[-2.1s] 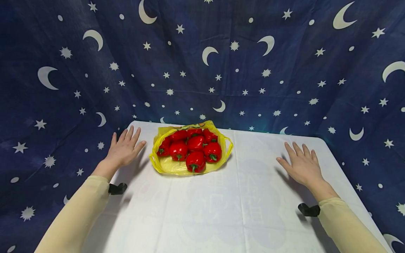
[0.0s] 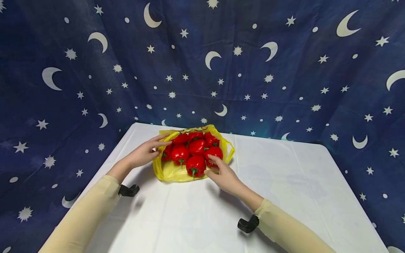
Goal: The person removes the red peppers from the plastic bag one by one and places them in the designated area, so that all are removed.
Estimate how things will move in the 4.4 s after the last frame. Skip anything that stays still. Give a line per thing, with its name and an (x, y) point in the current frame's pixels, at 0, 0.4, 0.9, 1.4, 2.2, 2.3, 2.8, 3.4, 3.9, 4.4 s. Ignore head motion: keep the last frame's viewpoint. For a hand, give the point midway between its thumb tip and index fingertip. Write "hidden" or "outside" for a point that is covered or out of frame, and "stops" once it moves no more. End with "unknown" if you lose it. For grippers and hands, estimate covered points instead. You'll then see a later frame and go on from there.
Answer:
right hand: (207, 165) (202, 166) (199, 161) (199, 160) (196, 163) (196, 164) (197, 165) (197, 166) (198, 166) (203, 163)

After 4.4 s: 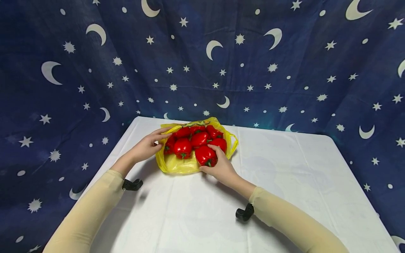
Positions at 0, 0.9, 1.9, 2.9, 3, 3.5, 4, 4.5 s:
red bell pepper: (206, 156) (245, 145) (263, 136) (259, 134) stops
right hand: (205, 157) (246, 145) (265, 135) (260, 134) (259, 134) (258, 134) (259, 133) (262, 134)

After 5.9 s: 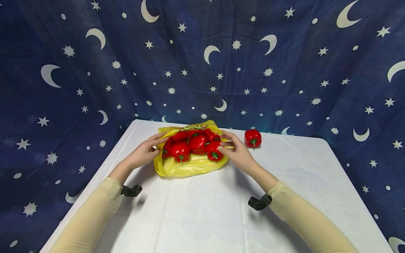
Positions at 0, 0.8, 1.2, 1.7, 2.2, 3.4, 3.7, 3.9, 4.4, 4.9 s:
red bell pepper: (180, 151) (180, 151) (180, 151) (181, 152) (181, 154) (183, 158) (183, 157) (183, 158) (184, 157) (188, 157)
right hand: (221, 140) (197, 145) (186, 152) (183, 151) (183, 151) (182, 160) (182, 159) (182, 158) (183, 158) (186, 157)

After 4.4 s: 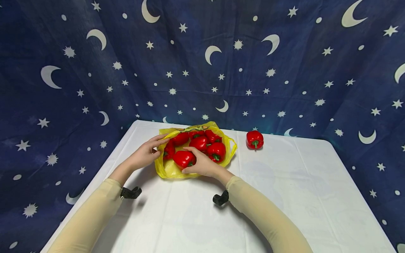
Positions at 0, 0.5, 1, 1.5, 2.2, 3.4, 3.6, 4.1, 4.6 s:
red bell pepper: (185, 159) (188, 158) (199, 154) (213, 149) (251, 140) (283, 140) (282, 140) (280, 140) (279, 141)
right hand: (183, 160) (187, 159) (198, 155) (214, 150) (254, 139) (287, 138) (286, 138) (284, 138) (283, 140)

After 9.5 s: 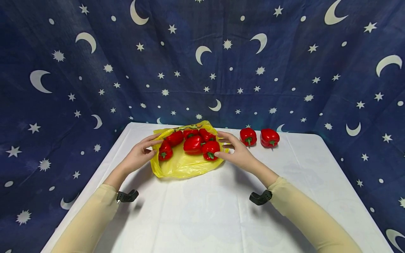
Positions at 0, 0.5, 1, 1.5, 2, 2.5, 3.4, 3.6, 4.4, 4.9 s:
right hand: (217, 143) (196, 156) (178, 154) (170, 151) unknown

